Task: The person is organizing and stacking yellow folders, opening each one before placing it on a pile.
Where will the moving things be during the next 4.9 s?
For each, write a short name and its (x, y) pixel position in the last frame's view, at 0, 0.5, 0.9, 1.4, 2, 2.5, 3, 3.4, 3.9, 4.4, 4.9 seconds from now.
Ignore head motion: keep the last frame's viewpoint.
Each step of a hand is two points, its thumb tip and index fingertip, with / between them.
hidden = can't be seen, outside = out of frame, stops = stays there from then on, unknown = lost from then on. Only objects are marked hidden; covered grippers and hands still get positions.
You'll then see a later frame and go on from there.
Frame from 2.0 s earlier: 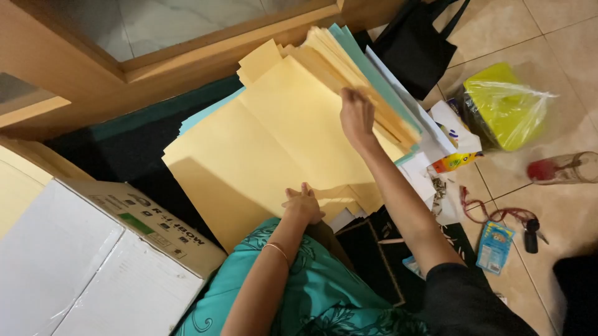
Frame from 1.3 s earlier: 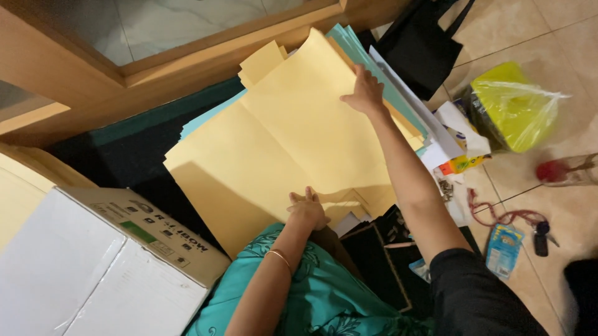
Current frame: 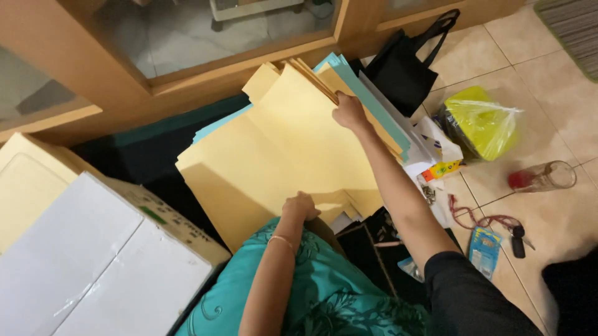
stack of unfolded yellow folders: (285, 159) (281, 161) (279, 163) (281, 151) (253, 210) (302, 180) (125, 224) (63, 331) outside outside (60, 327)
left hand: (317, 212)/(301, 195) (319, 213)/(300, 206) (319, 216)/(303, 204) (319, 208)/(304, 203) (249, 171)/(262, 161) (186, 196)/(176, 180) outside outside (39, 314)/outside (126, 309)/(81, 306) outside/(121, 289)
right hand: (337, 110)/(332, 99) (337, 111)/(337, 98) (337, 115)/(334, 102) (338, 102)/(343, 92) (346, 245)/(324, 236) outside unknown

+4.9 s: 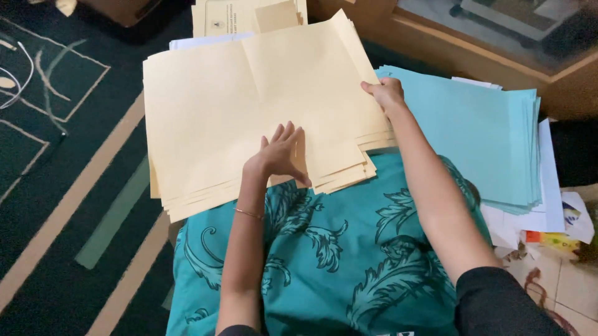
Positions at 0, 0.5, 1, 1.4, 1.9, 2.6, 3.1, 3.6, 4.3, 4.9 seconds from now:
stack of unfolded yellow folders: (262, 117) (253, 107) (257, 110) (247, 123) stops
yellow folder with printed cover: hidden hidden (260, 99) (260, 99) (257, 111) (250, 106) (251, 110) (246, 108) (248, 107) (238, 110)
left hand: (311, 189)/(301, 128) (295, 172)/(300, 144) (293, 158)/(306, 152) (299, 185)/(305, 177) (314, 189)/(318, 174) (293, 141)/(290, 133) (315, 171)/(300, 133) (312, 160)/(313, 143) (307, 156)/(308, 152) (322, 164)/(323, 144)
right hand: (363, 85)/(372, 84) (347, 87)/(364, 83) (348, 100)/(359, 99) (350, 108)/(367, 97) (349, 110)/(363, 96) (295, 154)/(291, 129) (316, 131)/(305, 124) (388, 89)/(368, 95) (390, 94)/(370, 93) (309, 116)/(327, 92)

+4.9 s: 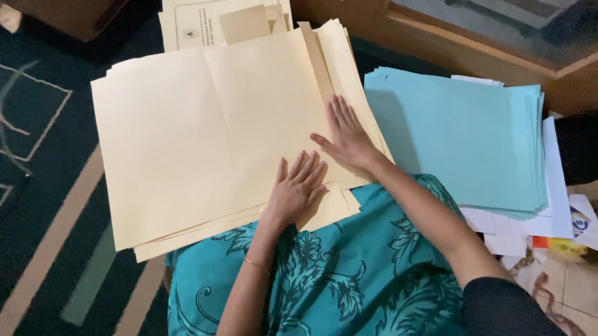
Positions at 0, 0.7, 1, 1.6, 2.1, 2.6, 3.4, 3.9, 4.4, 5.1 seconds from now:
yellow folder with printed cover: (229, 138) (227, 135) (226, 135) (223, 131) (226, 133) (236, 138) (272, 108) (283, 136) stops
left hand: (327, 187)/(327, 163) (330, 192)/(326, 163) (330, 191)/(325, 162) (329, 189)/(325, 160) (331, 185)/(324, 151) (335, 188)/(320, 148) (168, 167)/(138, 198) (210, 158)/(205, 152) (332, 175)/(336, 151) (286, 186)/(318, 176)
right hand: (310, 133)/(327, 102) (278, 49)/(298, 20) (274, 59)/(277, 33) (215, 61)/(221, 49) (352, 107)/(354, 103) (344, 118)/(343, 116) (386, 107)/(386, 92) (356, 131)/(359, 106) (343, 142)/(343, 115) (299, 154)/(309, 128)

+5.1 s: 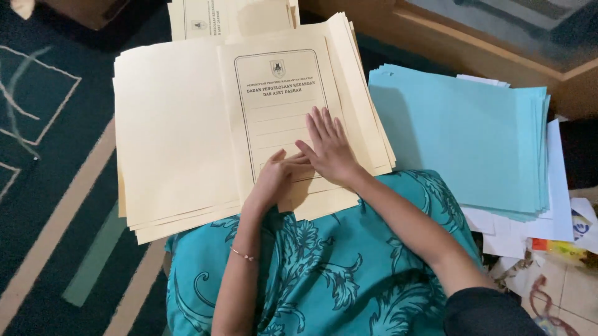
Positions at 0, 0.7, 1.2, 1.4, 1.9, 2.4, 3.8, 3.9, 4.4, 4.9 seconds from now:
yellow folder with printed cover: (282, 119) (285, 121) (288, 118) (287, 117) (293, 116) (305, 91) (411, 120) stops
left hand: (284, 172)/(315, 163) (263, 147)/(246, 131) (266, 142)/(237, 128) (267, 142)/(236, 128) (269, 148)/(243, 124) (269, 143)/(245, 118) (337, 210)/(324, 163) (332, 221)/(326, 176) (322, 207)/(317, 187) (320, 203)/(321, 184)
right hand: (296, 140)/(308, 116) (223, 112)/(224, 88) (286, 101)/(301, 78) (290, 158)/(301, 129) (328, 137)/(353, 106) (356, 128)/(369, 92) (425, 97)/(435, 80) (369, 115)/(369, 98) (325, 145)/(323, 135) (326, 146)/(326, 134)

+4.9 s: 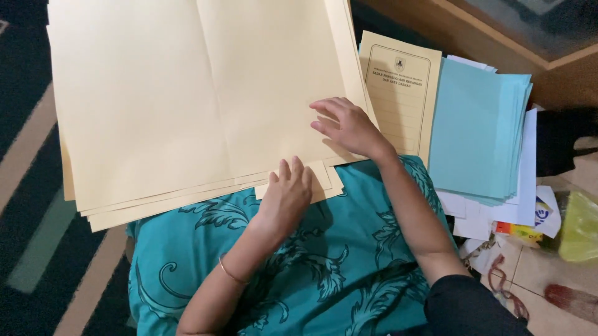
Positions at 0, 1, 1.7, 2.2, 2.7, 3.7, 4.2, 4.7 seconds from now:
yellow folder with printed cover: (213, 91) (216, 85) (210, 93) (214, 99) (219, 98) (217, 92) (215, 88) (253, 41)
left hand: (301, 187)/(304, 166) (298, 128)/(300, 118) (304, 149)/(298, 117) (303, 153)/(294, 118) (304, 151)/(296, 118) (303, 149)/(295, 115) (311, 146)/(299, 113) (234, 114)/(210, 105)
right hand: (313, 125)/(313, 110) (395, 75)/(379, 81) (300, 111)/(324, 81) (276, 15)/outside outside (231, 3)/outside (344, 98)/(348, 89) (377, 82)/(383, 65)

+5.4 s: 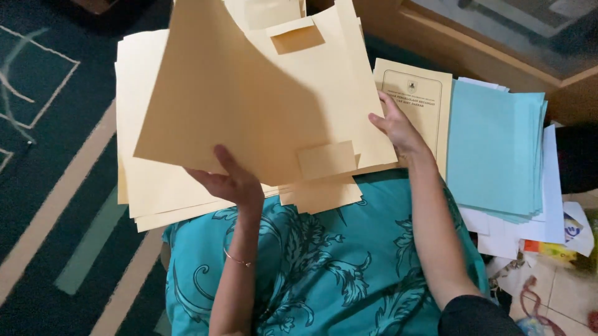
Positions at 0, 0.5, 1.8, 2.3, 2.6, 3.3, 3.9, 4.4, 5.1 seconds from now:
yellow folder with printed cover: (266, 101) (301, 110) (296, 115) (298, 117) (303, 117) (304, 114) (331, 81) (447, 104) (423, 124)
left hand: (220, 146)/(184, 148) (289, 150)/(272, 130) (280, 152)/(264, 131) (281, 154)/(261, 134) (282, 153)/(261, 133) (282, 150)/(255, 129) (286, 144)/(246, 117) (369, 203)/(350, 160) (368, 218)/(365, 197)
right hand: (374, 116)/(378, 92) (348, 129)/(360, 99) (285, 147)/(280, 123) (231, 80)/(242, 49) (296, 65)/(320, 43) (321, 158)/(339, 129) (380, 121)/(388, 102) (476, 144)/(491, 133) (453, 150)/(471, 137)

